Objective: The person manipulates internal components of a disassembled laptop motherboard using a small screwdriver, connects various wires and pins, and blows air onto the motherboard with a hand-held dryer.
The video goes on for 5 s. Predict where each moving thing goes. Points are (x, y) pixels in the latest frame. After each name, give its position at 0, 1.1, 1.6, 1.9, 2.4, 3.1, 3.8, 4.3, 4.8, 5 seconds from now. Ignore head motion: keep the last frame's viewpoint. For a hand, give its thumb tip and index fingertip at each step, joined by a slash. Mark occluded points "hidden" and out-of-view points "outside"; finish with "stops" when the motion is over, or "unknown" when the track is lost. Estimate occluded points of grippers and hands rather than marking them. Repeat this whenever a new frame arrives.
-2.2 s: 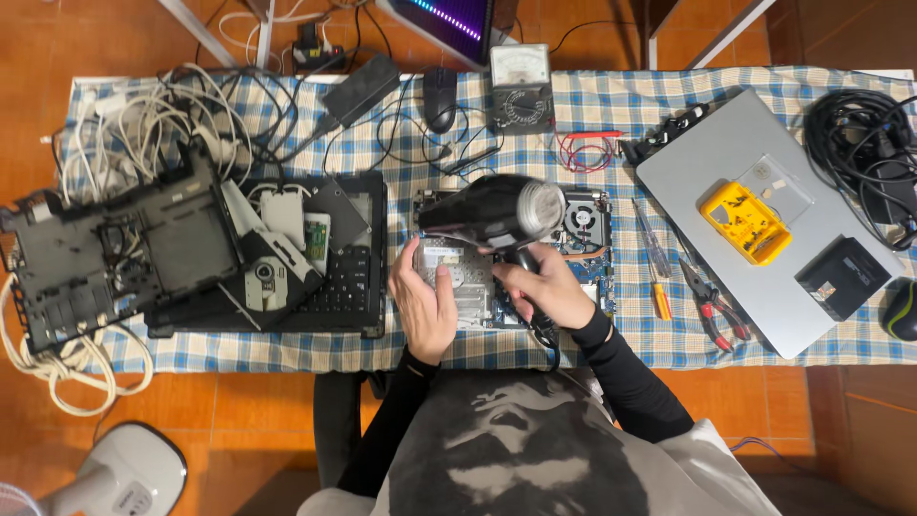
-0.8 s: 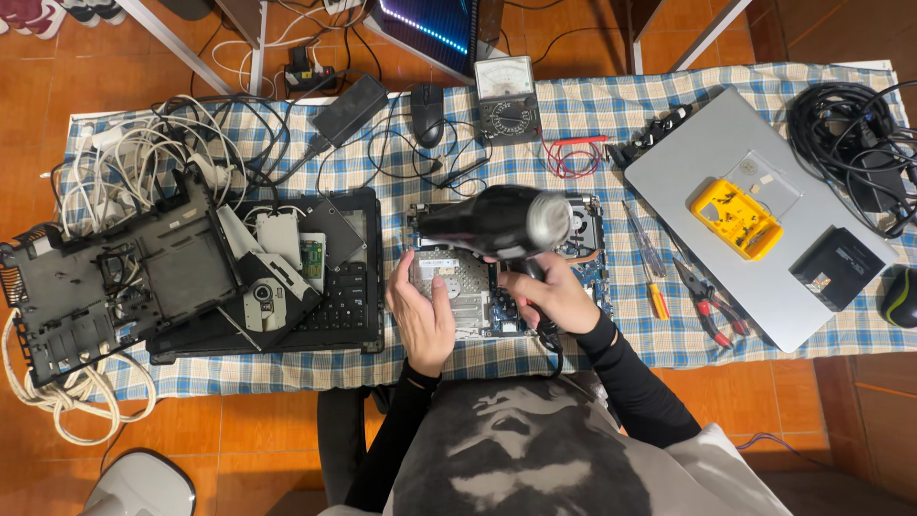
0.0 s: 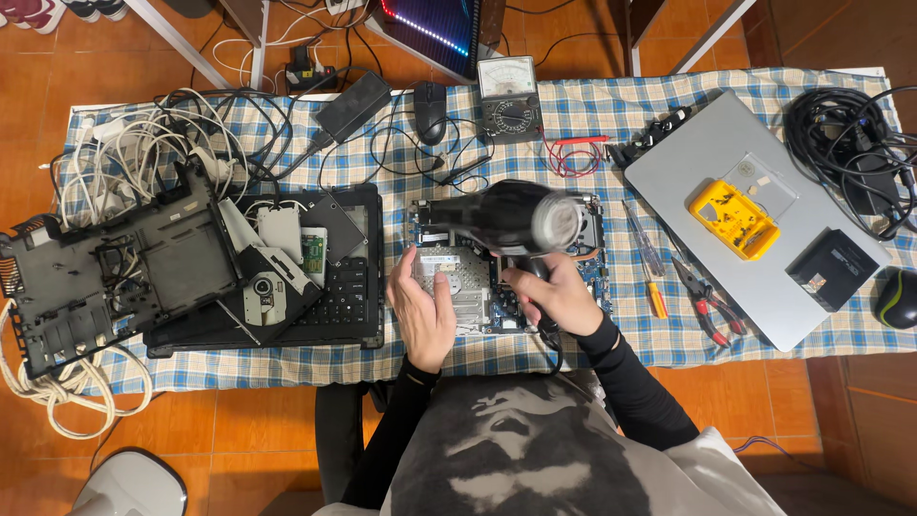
black hair dryer: (513, 218) (540, 214) (560, 210) (558, 205) (496, 189) (698, 240) (657, 340) (601, 269) (599, 231) (643, 246)
left hand: (440, 275)/(411, 248) (441, 274)/(414, 248) (440, 274)/(413, 247) (441, 272)/(413, 246) (438, 269)/(410, 244) (441, 270)/(415, 243) (444, 268)/(417, 242) (445, 275)/(419, 248) (457, 281)/(433, 258) (485, 363)/(472, 326)
right hand: (519, 278)/(504, 267) (539, 276)/(522, 263) (553, 272)/(533, 251) (548, 271)/(531, 250) (494, 250)/(502, 256) (675, 295)/(660, 275) (685, 402)/(671, 379) (598, 333)/(595, 312) (572, 293)/(577, 300) (614, 301)/(602, 277)

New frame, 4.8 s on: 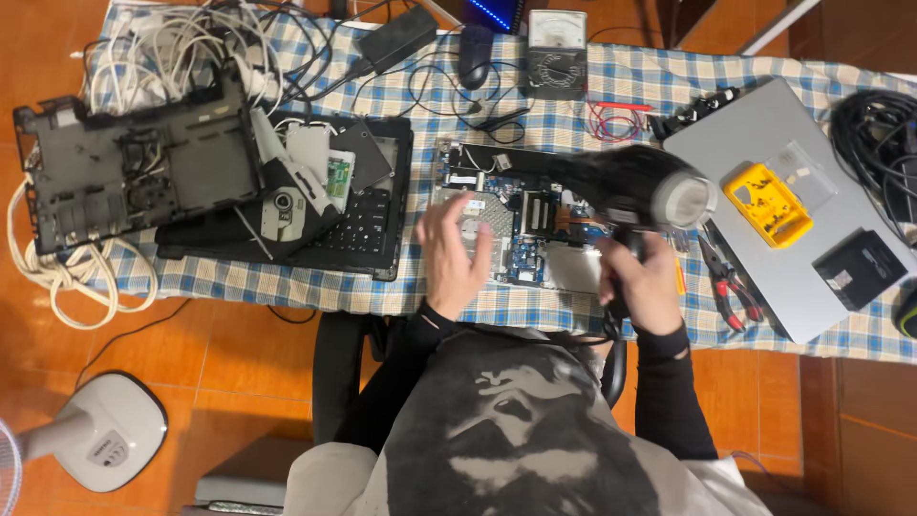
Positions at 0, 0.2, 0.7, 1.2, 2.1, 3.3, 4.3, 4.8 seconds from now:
black hair dryer: (633, 186) (676, 205) (741, 267) (741, 267) (768, 276) (712, 278) (695, 243) (714, 227)
left hand: (485, 222)/(465, 195) (510, 291)/(501, 253) (515, 296)/(514, 262) (506, 279)/(504, 257) (494, 243)/(497, 243) (534, 196)/(542, 171) (523, 248)/(532, 184) (521, 253)/(537, 188)
right hand: (597, 246)/(600, 255) (639, 257)/(628, 235) (691, 308)/(679, 280) (693, 310)/(681, 280) (711, 312)/(706, 288) (682, 324)/(680, 322) (655, 282)/(647, 262) (682, 271)/(666, 251)

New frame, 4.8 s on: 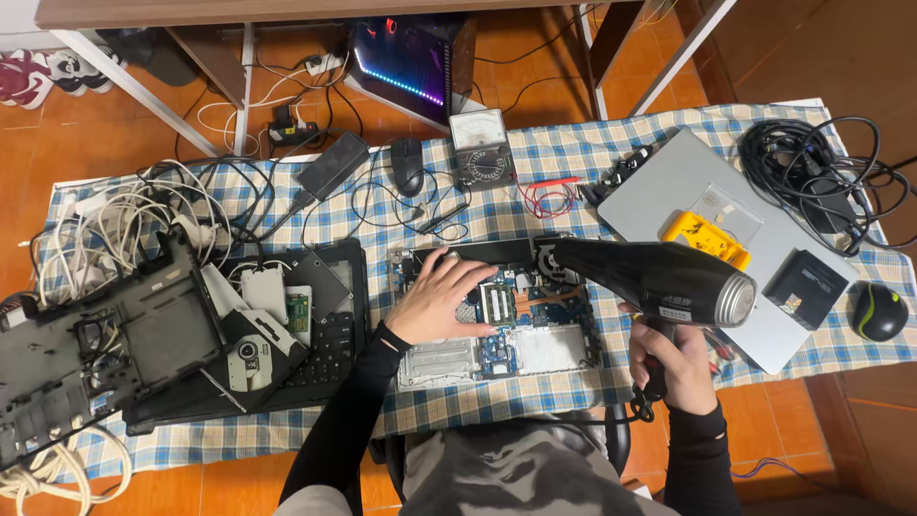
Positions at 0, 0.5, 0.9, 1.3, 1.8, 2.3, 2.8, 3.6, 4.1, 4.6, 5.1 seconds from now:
black hair dryer: (662, 282) (660, 275) (638, 266) (632, 277) (643, 275) (643, 284) (659, 278) (660, 288) (660, 288) (678, 307) (670, 297)
left hand: (491, 335)/(492, 268) (494, 341)/(494, 270) (464, 325)/(448, 278) (429, 356)/(395, 331) (441, 362)/(410, 339) (434, 337)/(411, 306) (413, 350)/(403, 321) (426, 341)/(419, 321) (432, 343)/(429, 328) (449, 330)/(439, 307) (442, 263)/(429, 238)
right hand: (644, 331)/(626, 310) (645, 323)/(627, 303) (628, 315)/(608, 296) (617, 325)/(609, 324) (629, 314)/(617, 318) (630, 326)/(618, 333) (643, 319)/(630, 318) (641, 330)/(630, 330) (639, 332)/(628, 330) (652, 353)/(642, 346) (649, 345)/(637, 337)

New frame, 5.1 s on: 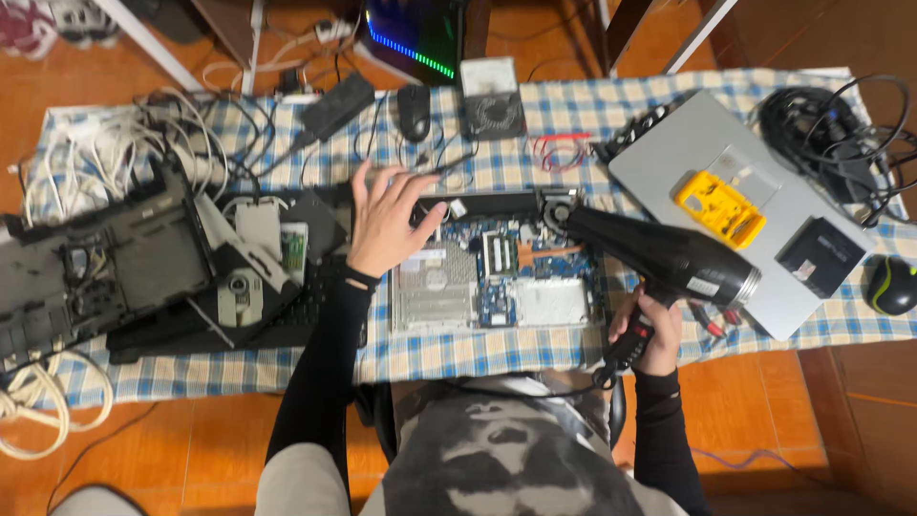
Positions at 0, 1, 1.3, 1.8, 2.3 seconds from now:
black hair dryer: (671, 257) (666, 263) (661, 261) (668, 263) (680, 311)
left hand: (443, 208)/(431, 182) (450, 242)/(441, 209) (450, 242)/(444, 226) (450, 245)/(447, 221) (451, 293)/(432, 258)
right hand: (646, 303)/(634, 296) (640, 304)/(632, 299) (637, 305)/(629, 300) (644, 307)/(633, 300) (654, 360)/(648, 357)

